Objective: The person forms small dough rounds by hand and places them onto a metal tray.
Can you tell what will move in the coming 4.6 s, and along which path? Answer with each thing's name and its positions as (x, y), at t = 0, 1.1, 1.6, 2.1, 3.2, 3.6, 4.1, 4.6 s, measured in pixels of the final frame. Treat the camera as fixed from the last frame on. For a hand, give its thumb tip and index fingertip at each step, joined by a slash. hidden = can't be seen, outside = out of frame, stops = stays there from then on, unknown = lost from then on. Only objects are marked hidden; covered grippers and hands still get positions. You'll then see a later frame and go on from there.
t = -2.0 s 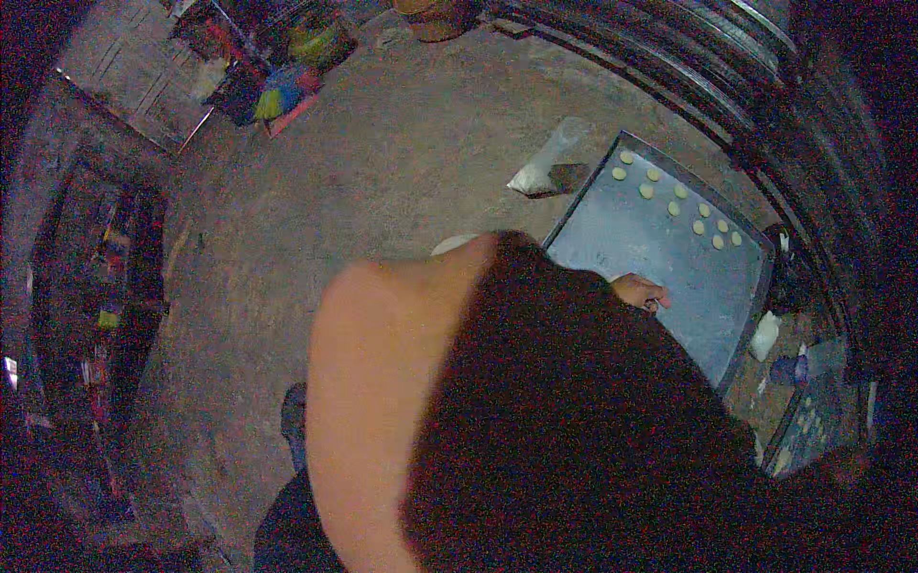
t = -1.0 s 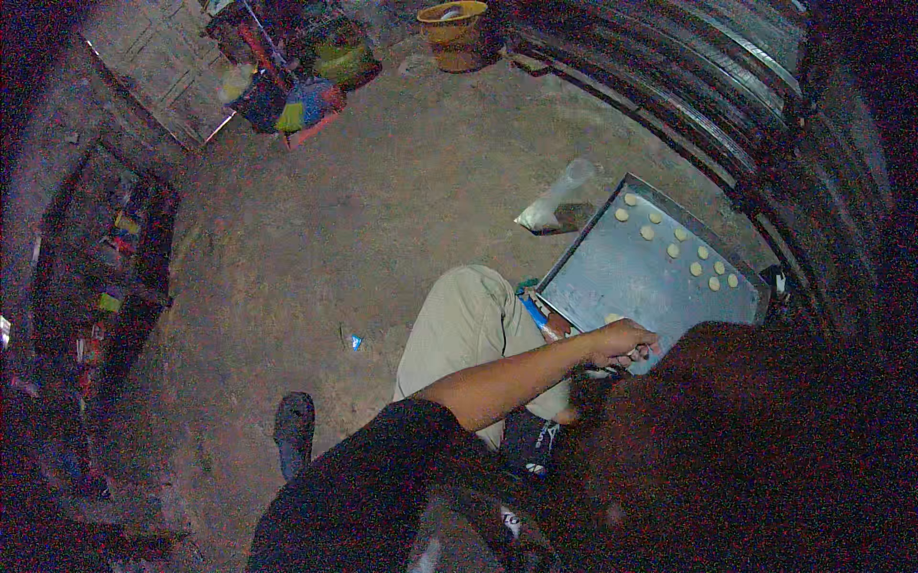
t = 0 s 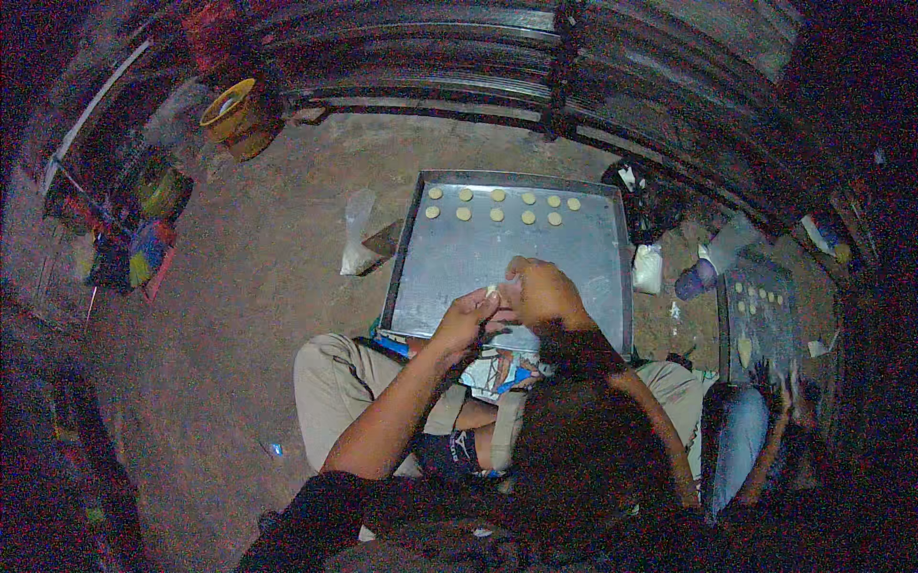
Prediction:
small piece of pale dough: (492, 292) (478, 295) (492, 276) (491, 300) (477, 279) (482, 275) (488, 289) (484, 274)
left hand: (499, 297)/(511, 297) (474, 277)/(489, 271) (479, 274)/(494, 266) (491, 298)/(497, 302) (467, 277)/(473, 271) (475, 274)/(486, 279) (478, 282)/(489, 293) (475, 274)/(478, 274)
right hand: (507, 291)/(516, 279) (482, 294)/(488, 275) (488, 286)/(492, 268) (490, 302)/(492, 293) (483, 288)/(485, 271) (485, 290)/(484, 268) (486, 296)/(496, 293) (484, 289)/(492, 278)

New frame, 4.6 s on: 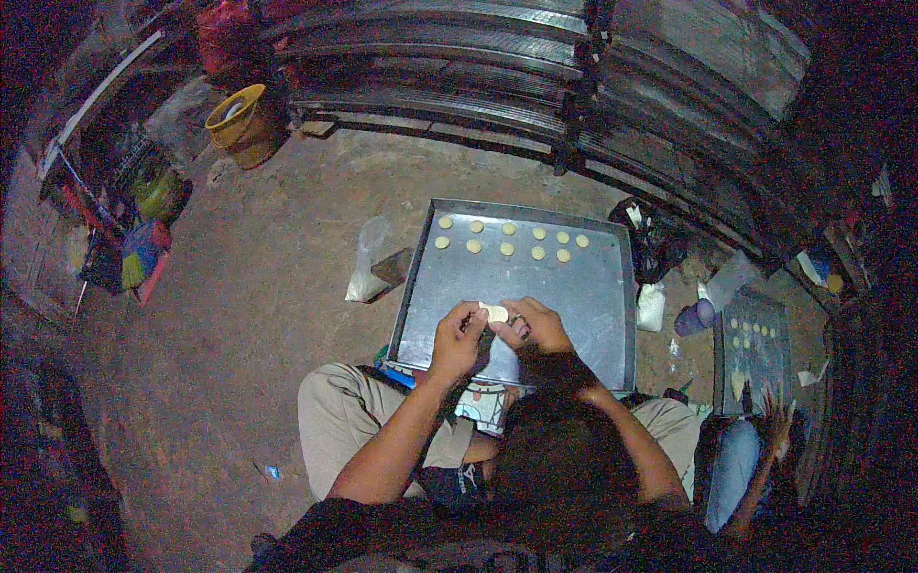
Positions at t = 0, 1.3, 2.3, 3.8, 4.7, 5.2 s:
small piece of pale dough: (495, 312) (511, 340) (494, 315) (500, 319) (485, 322) (502, 311)
left hand: (485, 311)/(487, 312) (491, 316)/(512, 335) (484, 315)/(497, 320) (495, 324)/(498, 319) (472, 310)/(492, 312) (502, 317)/(514, 307)
right hand: (496, 329)/(503, 317) (497, 347)/(509, 332) (501, 331)/(503, 318) (509, 319)/(511, 323) (501, 336)/(490, 336) (505, 321)/(494, 324)

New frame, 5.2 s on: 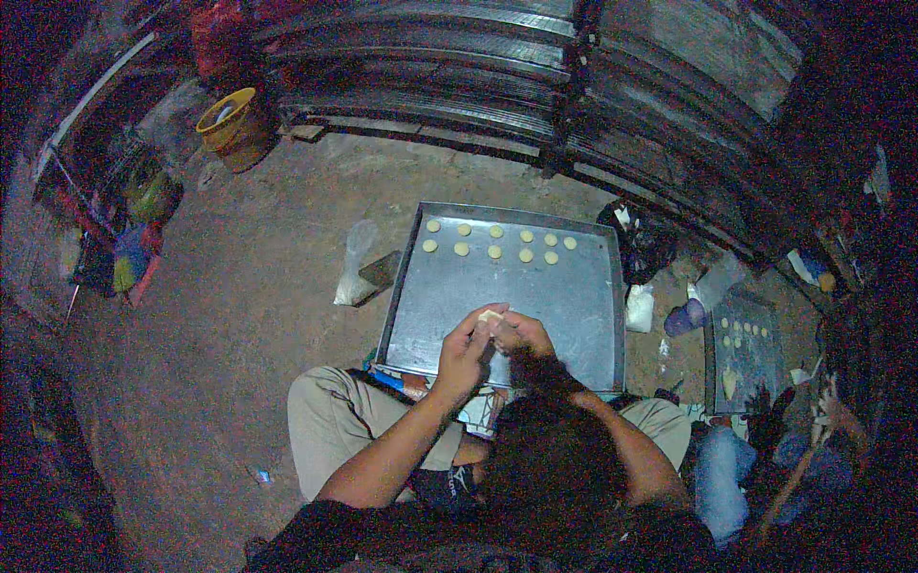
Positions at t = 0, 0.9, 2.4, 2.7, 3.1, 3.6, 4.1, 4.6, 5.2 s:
small piece of pale dough: (489, 315) (487, 321) (492, 323) (485, 318) (497, 324) (484, 318) (489, 343) hidden hidden
left hand: (489, 322)/(502, 311) (496, 326)/(501, 311) (488, 325)/(499, 309) (477, 316)/(487, 310) (500, 332)/(508, 313) (472, 310)/(488, 307) (482, 346)/(504, 335) (566, 430)/(594, 385) (505, 312)/(509, 299)
right hand: (493, 325)/(481, 327) (495, 319)/(483, 332) (499, 319)/(488, 330) (498, 320)/(482, 331) (496, 319)/(488, 329) (491, 314)/(483, 326) (510, 357)/(494, 353) (565, 407)/(530, 405) (543, 286)/(486, 308)

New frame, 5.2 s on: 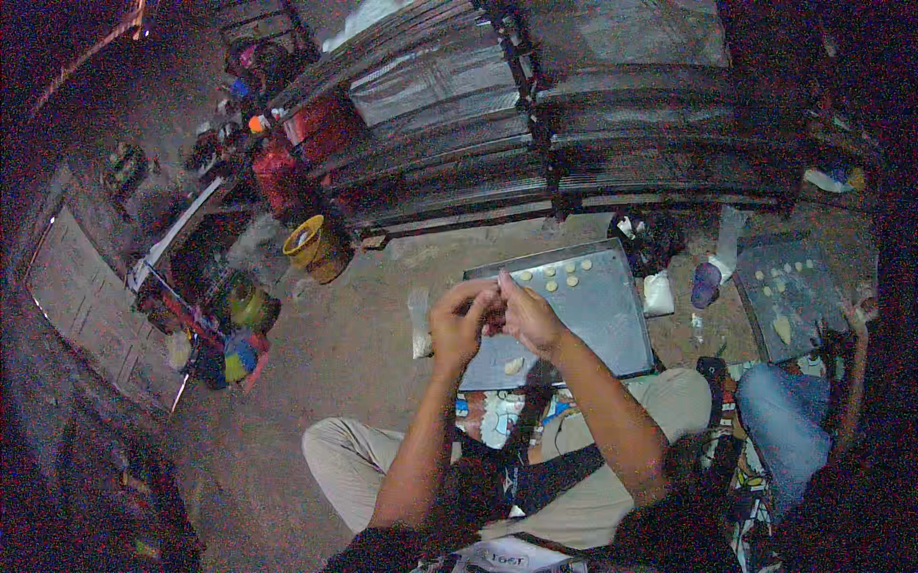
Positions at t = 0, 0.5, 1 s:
left hand: (487, 293)/(490, 287) (519, 293)/(517, 276) (520, 300)/(519, 302)
right hand: (507, 270)/(478, 297) (529, 286)/(521, 283) (538, 296)/(522, 305)

